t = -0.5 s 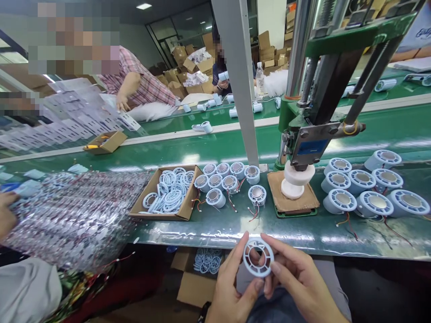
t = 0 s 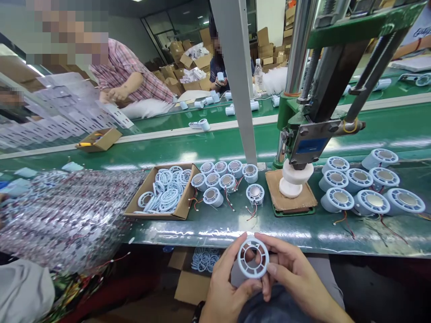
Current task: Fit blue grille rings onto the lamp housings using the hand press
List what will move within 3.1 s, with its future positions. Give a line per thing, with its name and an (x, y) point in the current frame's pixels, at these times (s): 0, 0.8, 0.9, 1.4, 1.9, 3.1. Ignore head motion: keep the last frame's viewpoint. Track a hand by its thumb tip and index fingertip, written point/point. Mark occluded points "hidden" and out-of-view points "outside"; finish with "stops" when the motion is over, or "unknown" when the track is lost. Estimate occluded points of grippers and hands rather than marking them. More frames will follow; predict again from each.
blue grille ring: (253, 257) (256, 234) (261, 230) (261, 229) (262, 228) (294, 183)
blue lamp housing with wires: (255, 195) (262, 232) (263, 234) (262, 232) (263, 231) (295, 189)
press lever with red knob: (383, 57) (383, 57) (383, 57) (383, 57) (383, 57) outside
left hand: (256, 284)/(244, 238) (262, 248)/(250, 222) (265, 241)/(255, 219) (260, 241)/(255, 219) (262, 243)/(254, 221) (305, 189)/(298, 171)
right hand: (264, 267)/(250, 240) (263, 235)/(263, 215) (261, 237)/(266, 215) (265, 234)/(275, 211) (265, 235)/(270, 210) outside/(343, 193)

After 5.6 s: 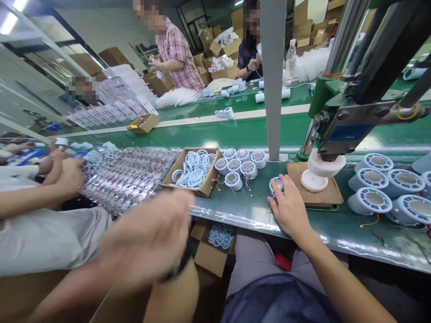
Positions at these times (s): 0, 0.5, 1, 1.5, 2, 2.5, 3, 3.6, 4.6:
blue lamp housing with wires: (277, 188) (286, 211) (290, 216) (287, 218) (284, 218) (289, 228) (291, 236) (294, 246) (300, 181)
blue grille ring: hidden hidden (267, 202) (285, 217) (285, 214) (291, 226) (295, 237) (294, 247) (302, 175)
press lever with red knob: (421, 85) (421, 85) (421, 85) (421, 85) (421, 85) (421, 85) (421, 85) (421, 85) outside
right hand: (271, 195)/(268, 181) (283, 217)/(275, 213) (289, 222)/(280, 216) (290, 226)/(291, 201) (290, 226)/(294, 199) (291, 237)/(290, 209) (288, 248)/(294, 216) (290, 249)/(307, 222) unknown

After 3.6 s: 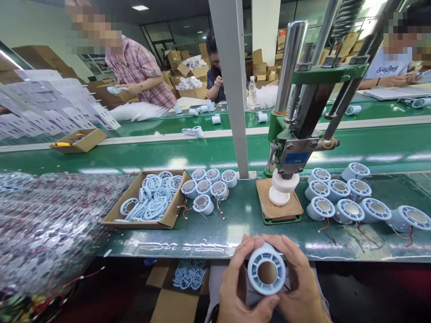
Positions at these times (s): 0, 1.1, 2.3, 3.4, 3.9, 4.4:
blue lamp housing with wires: (267, 269) (269, 198) (280, 193) (294, 191) (316, 201) (352, 218)
blue grille ring: (267, 271) (268, 193) (281, 188) (295, 188) (318, 198) (354, 214)
blue lamp housing with wires: (203, 205) (203, 205) (203, 205) (247, 209) (249, 206) (249, 206)
press lever with red knob: (357, 70) (365, 62) hidden (356, 83) stops
left hand: (273, 294)/(250, 244) (277, 201)/(270, 183) (285, 206)/(280, 177) (246, 222)/(245, 206) (167, 197)/(164, 193) (196, 223)/(202, 227)

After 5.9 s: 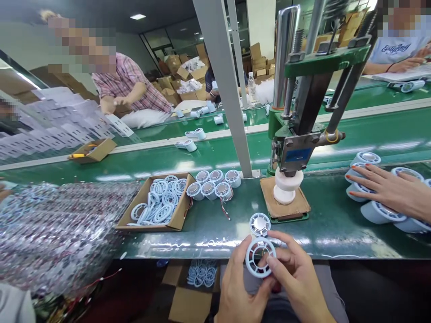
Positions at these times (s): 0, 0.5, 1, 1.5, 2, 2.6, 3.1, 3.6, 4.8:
blue lamp housing with wires: (260, 225) (259, 226) (261, 226) (260, 229) (261, 230) (264, 234) (262, 232) stops
blue grille ring: (261, 257) (252, 253) (272, 314) (206, 270) hidden hidden hidden hidden hidden
blue grille ring: hidden hidden hidden hidden (139, 208) (236, 235) (255, 256) (258, 261) (195, 271)
left hand: (264, 271)/(247, 240) (256, 266)/(240, 238) outside/(265, 287) (215, 263)/(214, 264) (144, 197)/(138, 196) (238, 242)/(236, 226) (265, 284)/(227, 239) (273, 298)/(227, 245) (196, 261)/(190, 258)
right hand: (265, 255)/(263, 238) (258, 229)/(259, 204) (258, 232)/(254, 214) (258, 234)/(257, 217) (261, 234)/(258, 218) (265, 243)/(260, 220) (279, 255)/(273, 225) (268, 261)/(252, 245) (261, 239)/(255, 224)

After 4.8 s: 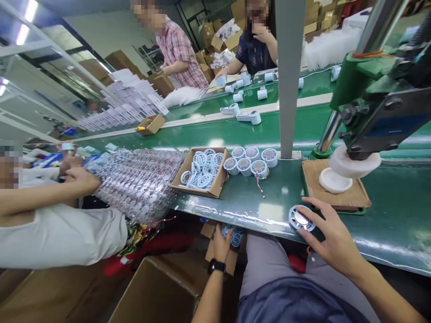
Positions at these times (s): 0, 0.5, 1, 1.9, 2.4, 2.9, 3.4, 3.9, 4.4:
blue grille ring: hidden hidden (197, 178) (270, 214) (275, 218) (296, 247) (294, 255) (292, 255) (291, 252)
left hand: (228, 226)/(224, 221) (196, 191)/(196, 190) (206, 180)/(205, 176) (272, 227)/(270, 200) (275, 225)/(264, 200) (305, 284)/(277, 218) (313, 305)/(298, 234) (313, 302)/(294, 235) (312, 293)/(293, 232)
right hand: (301, 224)/(295, 207) (296, 225)/(291, 209) (302, 224)/(293, 210) (304, 227)/(292, 210) (314, 229)/(316, 206) (305, 252)/(286, 226) (305, 249)/(303, 208) (326, 235)/(321, 205) (302, 230)/(299, 205)

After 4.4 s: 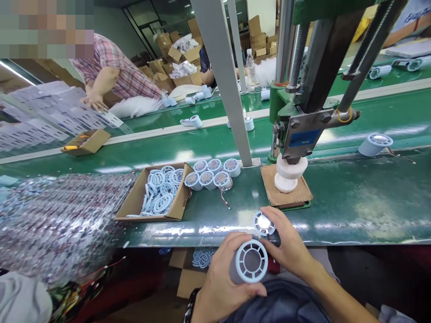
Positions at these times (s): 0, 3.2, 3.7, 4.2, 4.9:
blue lamp housing with wires: (265, 223) (285, 180) (318, 178) (367, 176) (365, 173)
blue grille ring: (251, 261) (286, 174) (318, 173) (369, 171) (369, 168)
blue lamp housing with wires: (223, 181) (223, 196) (252, 195) (252, 195) (264, 222)
left hand: (270, 298)/(252, 240) (241, 209)/(238, 186) (173, 185)/(170, 178) (163, 195)/(160, 191) (234, 221)/(229, 206)

